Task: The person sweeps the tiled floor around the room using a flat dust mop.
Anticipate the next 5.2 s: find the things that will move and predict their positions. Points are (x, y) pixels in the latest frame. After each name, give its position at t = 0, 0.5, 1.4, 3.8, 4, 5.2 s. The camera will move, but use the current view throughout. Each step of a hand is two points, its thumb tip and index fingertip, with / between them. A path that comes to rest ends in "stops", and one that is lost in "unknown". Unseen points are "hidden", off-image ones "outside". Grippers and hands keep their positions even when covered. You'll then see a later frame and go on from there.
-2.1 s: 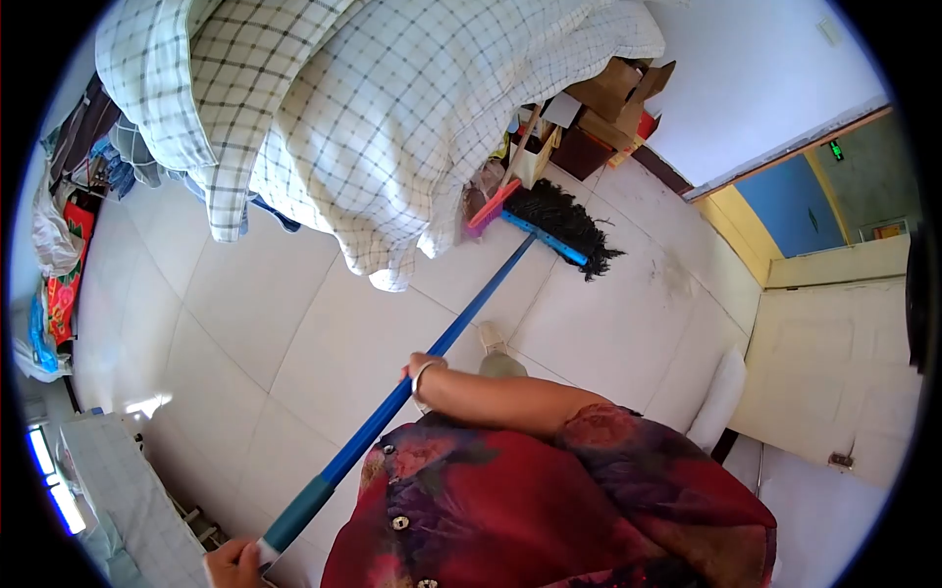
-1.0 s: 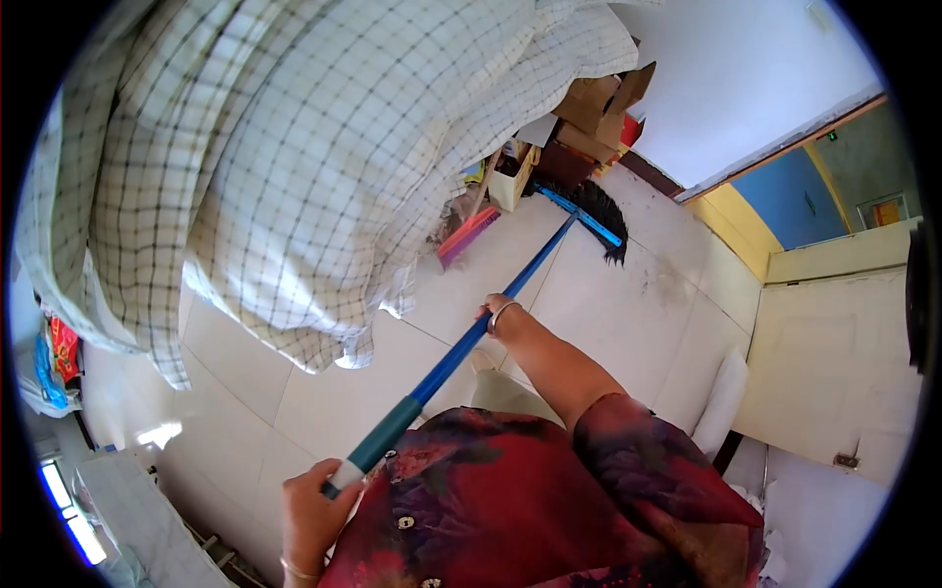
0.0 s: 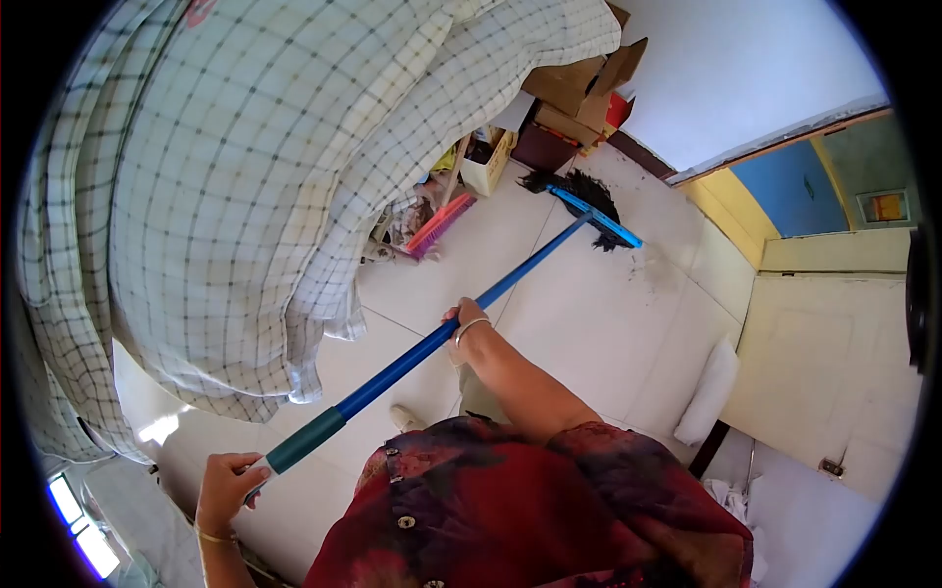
flat dust mop with blue handle and black fringe: (486, 298) (538, 325) (478, 502) outside outside outside
left hand: (264, 473)/(266, 467) (332, 492)/(324, 477) (253, 501)/(239, 487) unknown
right hand: (459, 301)/(457, 306) (513, 322)/(515, 330) (464, 462)/(460, 469) outside outside (463, 573)/(462, 573)

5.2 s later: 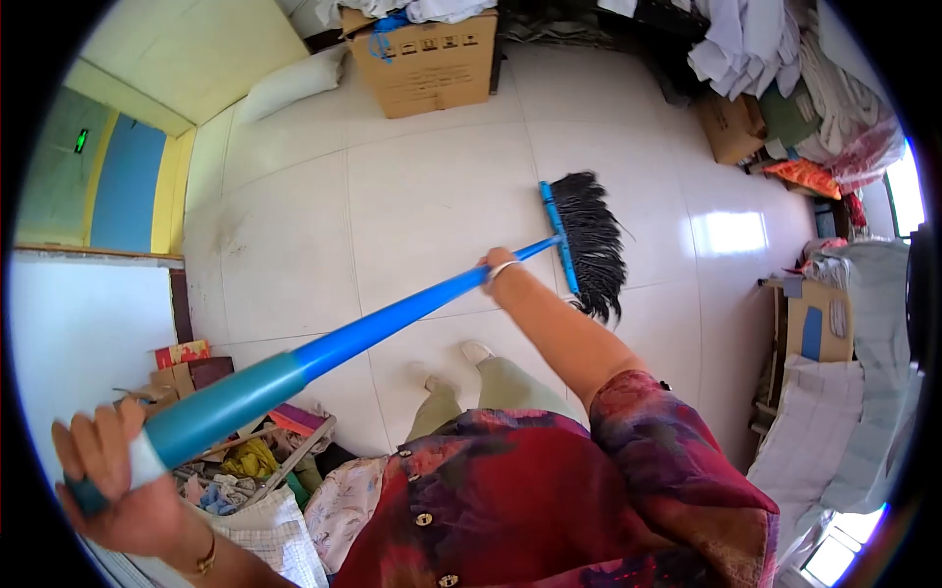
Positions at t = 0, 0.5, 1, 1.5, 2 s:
flat dust mop with blue handle and black fringe: (465, 282) (496, 237) (522, 199) (542, 169) (579, 73)

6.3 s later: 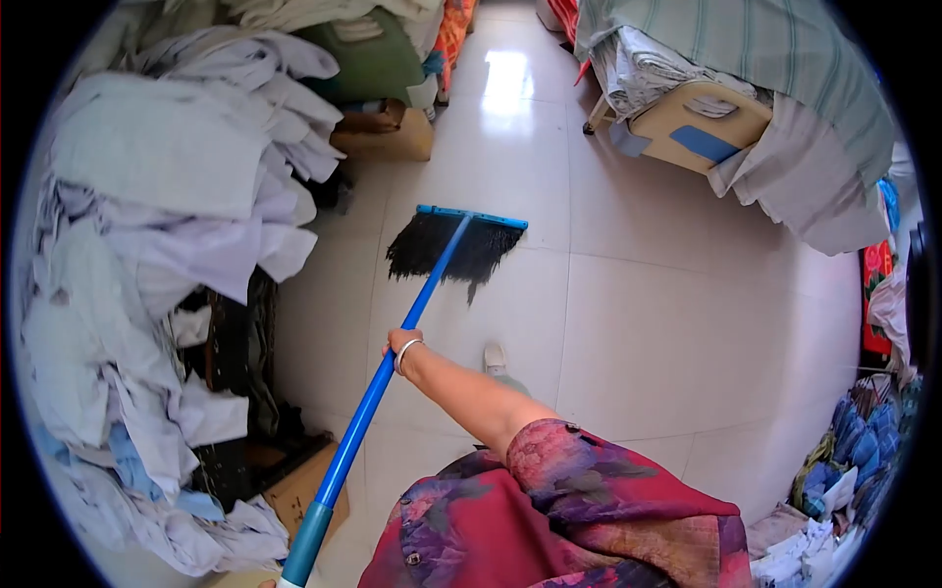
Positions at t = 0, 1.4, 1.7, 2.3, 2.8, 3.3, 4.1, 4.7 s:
flat dust mop with blue handle and black fringe: (412, 318) (483, 40) (466, 38) outside (500, 7) (496, 16) (505, 5) (475, 26)
left hand: outside/(273, 586) outside/(272, 8) outside outside outside outside outside outside
right hand: (393, 338)/(396, 338) (460, 91)/(461, 94) (429, 82)/(430, 89) (513, 32)/(513, 35) (505, 60)/(504, 65) (461, 69)/(457, 76) (506, 58)/(505, 66) (490, 94)/(487, 99)

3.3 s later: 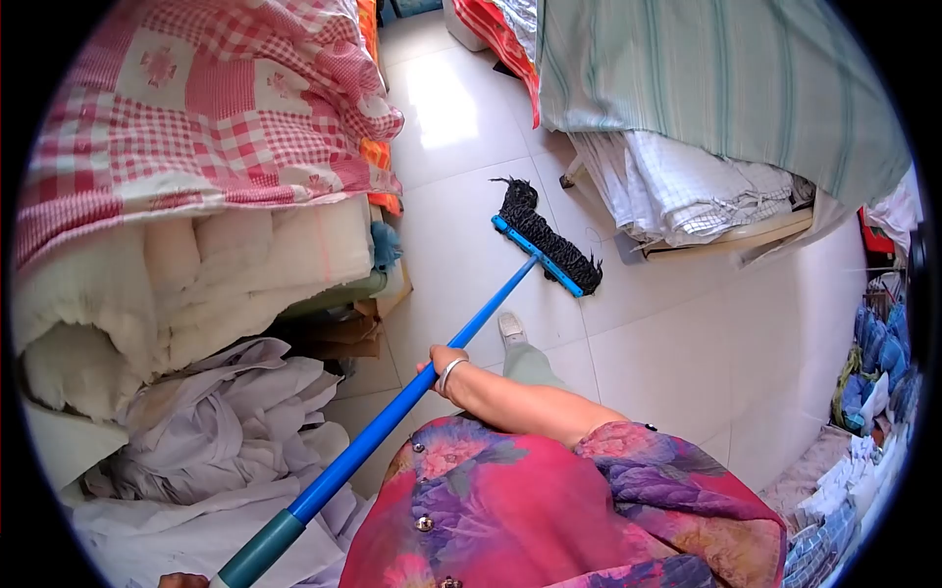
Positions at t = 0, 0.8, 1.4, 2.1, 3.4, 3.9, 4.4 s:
flat dust mop with blue handle and black fringe: (462, 338) (467, 303) (441, 378) (424, 206) (428, 249) (506, 327) (493, 284)
left hand: outside/(192, 584) (186, 505)/(179, 489) (151, 465)/(142, 444) (225, 444)/(222, 427) (217, 552)/(211, 539) (282, 469)/(288, 456) (300, 464)/(306, 455)
right hand: (435, 352)/(434, 355) (481, 280)/(482, 283) (479, 349)/(478, 351) (426, 206)/(429, 211) (409, 278)/(412, 281) (530, 299)/(532, 302) (513, 265)/(517, 267)

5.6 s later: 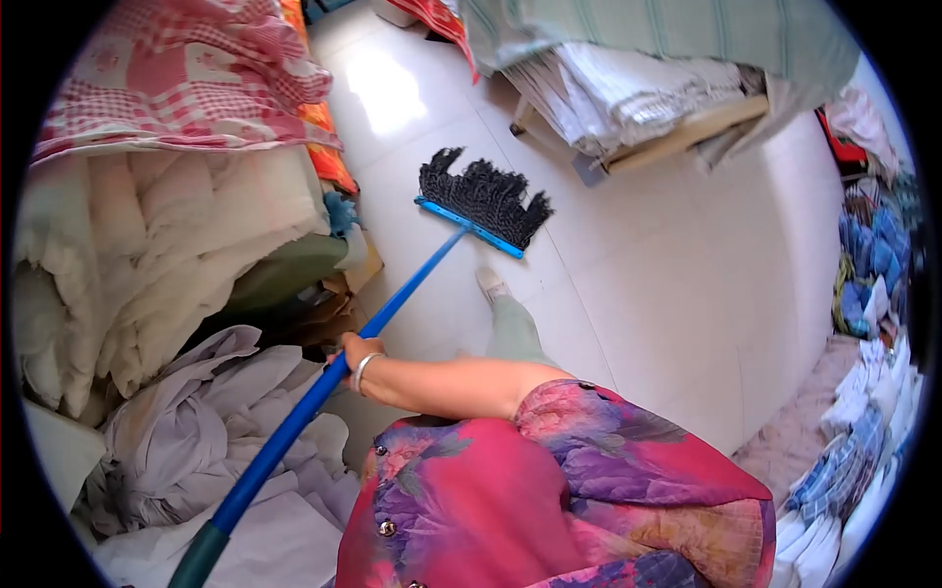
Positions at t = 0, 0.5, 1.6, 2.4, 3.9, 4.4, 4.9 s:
flat dust mop with blue handle and black fringe: (377, 323) (394, 363) (723, 435) (621, 501) hidden (419, 528) (556, 468)
right hand: (340, 342)/(341, 349) (344, 362)/(342, 368) (689, 426)/(686, 429) (597, 442)/(597, 444) unknown

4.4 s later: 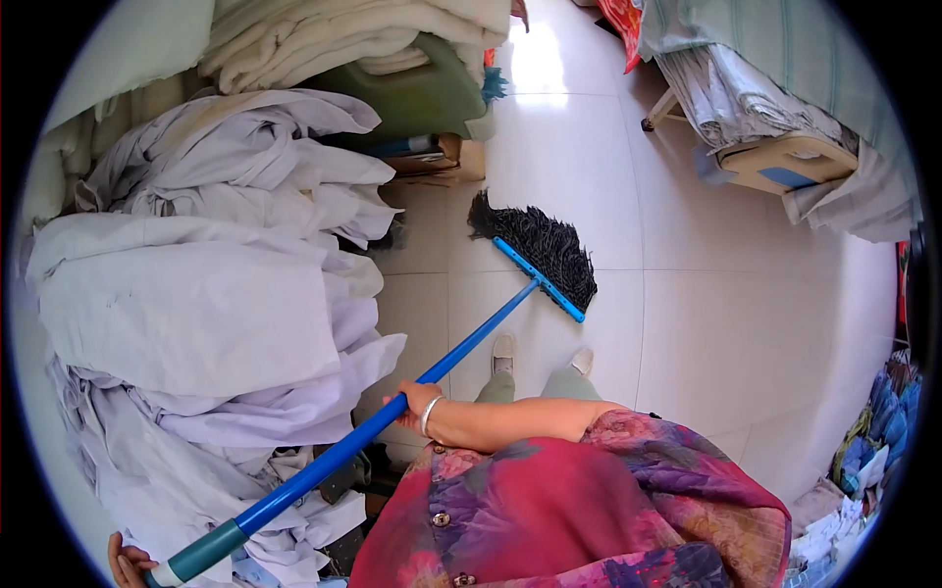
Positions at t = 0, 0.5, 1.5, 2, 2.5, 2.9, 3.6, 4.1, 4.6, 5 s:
flat dust mop with blue handle and black fringe: (437, 372) (644, 332) (840, 351) (876, 353) (888, 360) (892, 347) (909, 311) hidden hidden hidden
left hand: (118, 549)/(114, 530) (122, 470)/(133, 395) unknown
right hand: (400, 387)/(402, 392) (579, 306)/(574, 310) unknown

